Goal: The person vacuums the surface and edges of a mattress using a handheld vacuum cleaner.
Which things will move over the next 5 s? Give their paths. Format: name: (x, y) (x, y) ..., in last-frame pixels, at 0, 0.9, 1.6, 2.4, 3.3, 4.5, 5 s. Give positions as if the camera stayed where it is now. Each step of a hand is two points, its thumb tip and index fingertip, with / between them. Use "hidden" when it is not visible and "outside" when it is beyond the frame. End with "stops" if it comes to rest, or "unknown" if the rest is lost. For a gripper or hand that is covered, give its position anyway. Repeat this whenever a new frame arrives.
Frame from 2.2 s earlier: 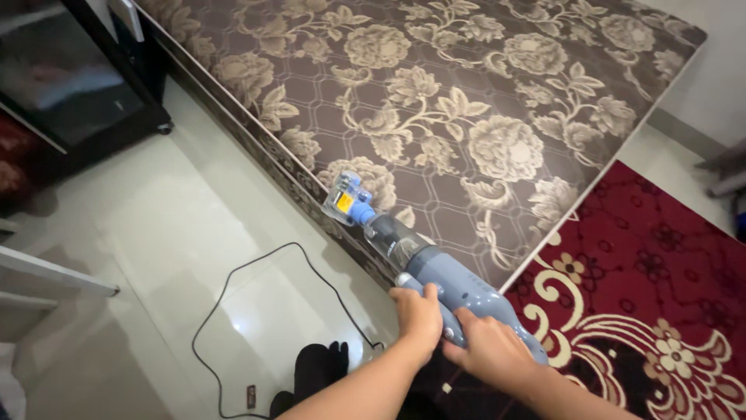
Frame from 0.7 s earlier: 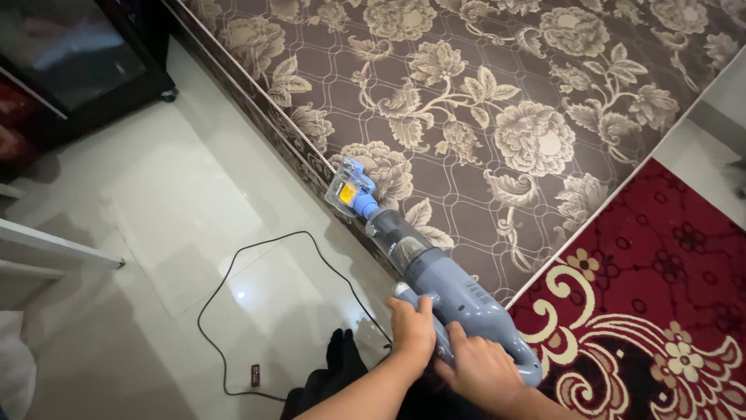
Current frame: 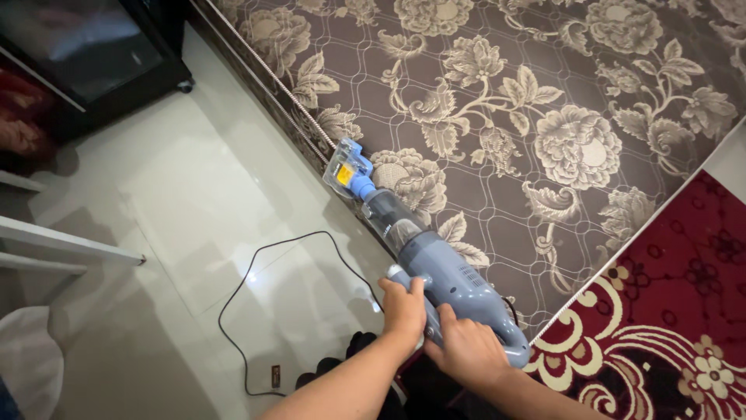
blue-grey handheld vacuum cleaner: (424, 253) (382, 179) (347, 135) (326, 106) (266, 79) (247, 15) outside
left hand: (417, 278)/(393, 281) (372, 199)/(355, 206) (336, 155)/(319, 165) (318, 128)/(299, 138) (259, 97)/(245, 103) (242, 34)/(227, 46) (229, 5)/(212, 18)
right hand: (427, 343)/(443, 310) (375, 242)/(395, 228) (336, 191)/(356, 174) (315, 156)/(333, 143) (238, 127)/(258, 119) (225, 48)/(245, 42) (211, 13)/(231, 9)

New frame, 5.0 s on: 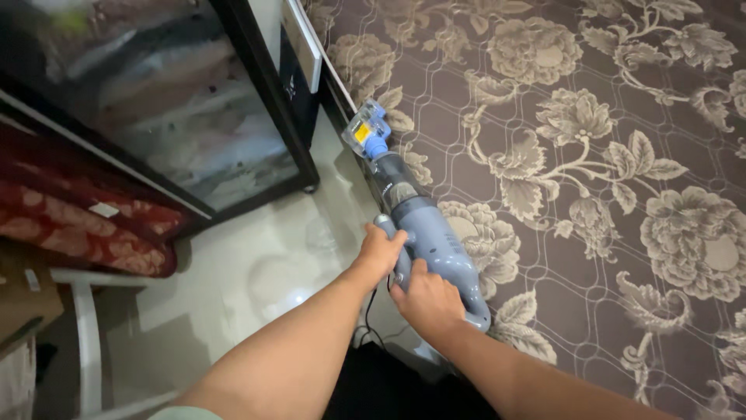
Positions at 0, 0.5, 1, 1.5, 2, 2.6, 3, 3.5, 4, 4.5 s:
blue-grey handheld vacuum cleaner: (417, 219) (387, 173) (381, 161) (391, 151) (486, 216) outside outside outside outside outside
left hand: (404, 233)/(373, 230) (377, 188)/(359, 191) (372, 176)/(354, 178) (390, 165)/(368, 158) (489, 238)/(473, 216) outside outside outside outside outside
right hand: (394, 287)/(419, 275) (362, 228)/(386, 221) (354, 213)/(377, 208) (357, 200)/(384, 200) (436, 261)/(444, 276) outside outside outside outside outside

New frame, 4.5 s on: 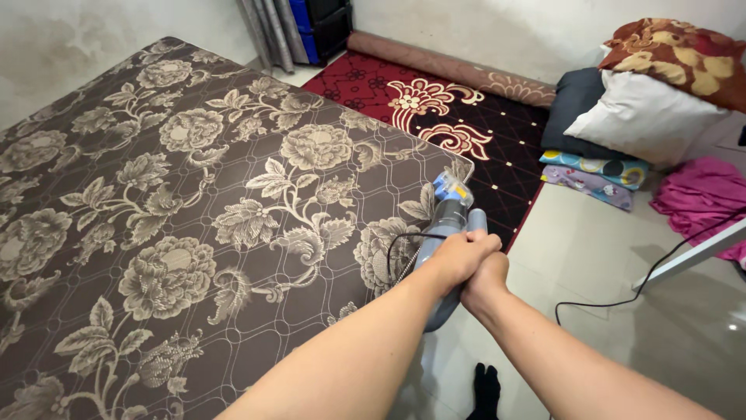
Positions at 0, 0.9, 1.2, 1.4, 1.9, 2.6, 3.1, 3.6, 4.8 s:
blue-grey handheld vacuum cleaner: (441, 239) (494, 217) (541, 219) (564, 203) (585, 164) (559, 144) (513, 120) (485, 93) (479, 69)
black power cord: (393, 245) (393, 245) (511, 271) (512, 265) (545, 231) (515, 222) (467, 192) (450, 176) (478, 164)
left hand: (497, 243)/(490, 249) (545, 218)/(524, 226) (465, 200)/(457, 205) (445, 194)/(440, 200) (481, 168)/(471, 180) (455, 175)/(447, 188) (430, 157)/(426, 169) (418, 147)/(416, 162) (435, 127)/(434, 139)
right hand: (473, 232)/(464, 238) (517, 218)/(507, 224) (572, 198)/(571, 213) (604, 181)/(597, 198) (617, 136)/(610, 154) (591, 118)/(587, 135) (541, 97)/(537, 111) (505, 67)/(501, 81) (491, 48)/(487, 52)

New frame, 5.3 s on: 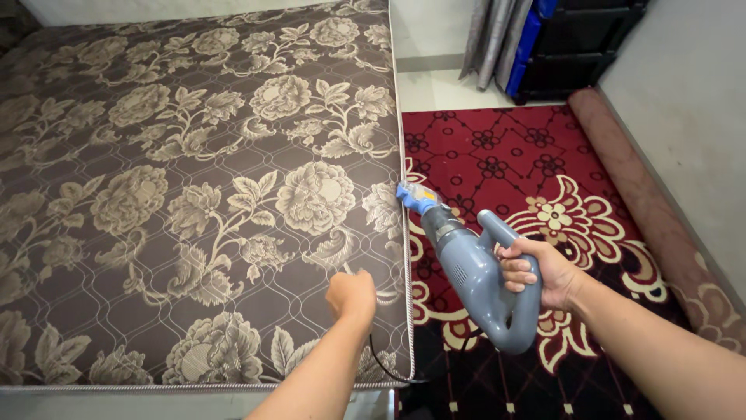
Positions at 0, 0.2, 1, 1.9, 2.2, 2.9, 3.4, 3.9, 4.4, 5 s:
blue-grey handheld vacuum cleaner: (467, 262) (467, 241) (472, 224) (452, 167) (465, 143) (468, 107) (464, 93) (461, 76) (437, 53) (411, 29)
black power cord: (382, 367) (386, 348) (398, 263) (386, 212) (405, 186) (427, 157) (431, 145) (420, 120) (388, 84) (364, 61)
left hand: (360, 272)/(355, 284) (362, 257)/(357, 267) (368, 206)/(364, 217) (371, 167)/(364, 179) (395, 148)/(397, 154) (410, 121)/(415, 129) (411, 109)/(416, 119) (406, 85)/(414, 92) (372, 55)/(379, 62) (347, 36)/(354, 44)
right hand: (507, 253)/(509, 254) (503, 229)/(507, 231) (534, 221)/(526, 220) (498, 160)/(494, 161) (505, 134)/(501, 135) (504, 93)/(501, 94) (495, 78)/(493, 79) (494, 63)/(491, 64) (468, 39)/(465, 40) (439, 15)/(437, 16)

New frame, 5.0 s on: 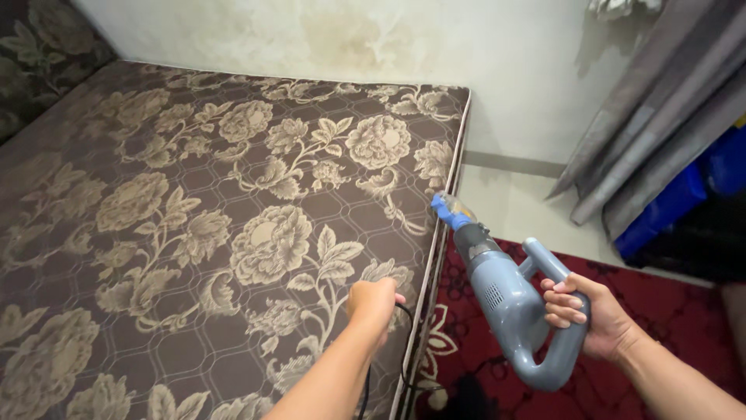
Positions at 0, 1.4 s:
blue-grey handheld vacuum cleaner: (501, 286) (528, 172)
black power cord: (408, 344) (466, 207)
left hand: (390, 288)/(399, 300) (445, 184)/(453, 193)
right hand: (558, 288)/(553, 285) (573, 165)/(572, 166)

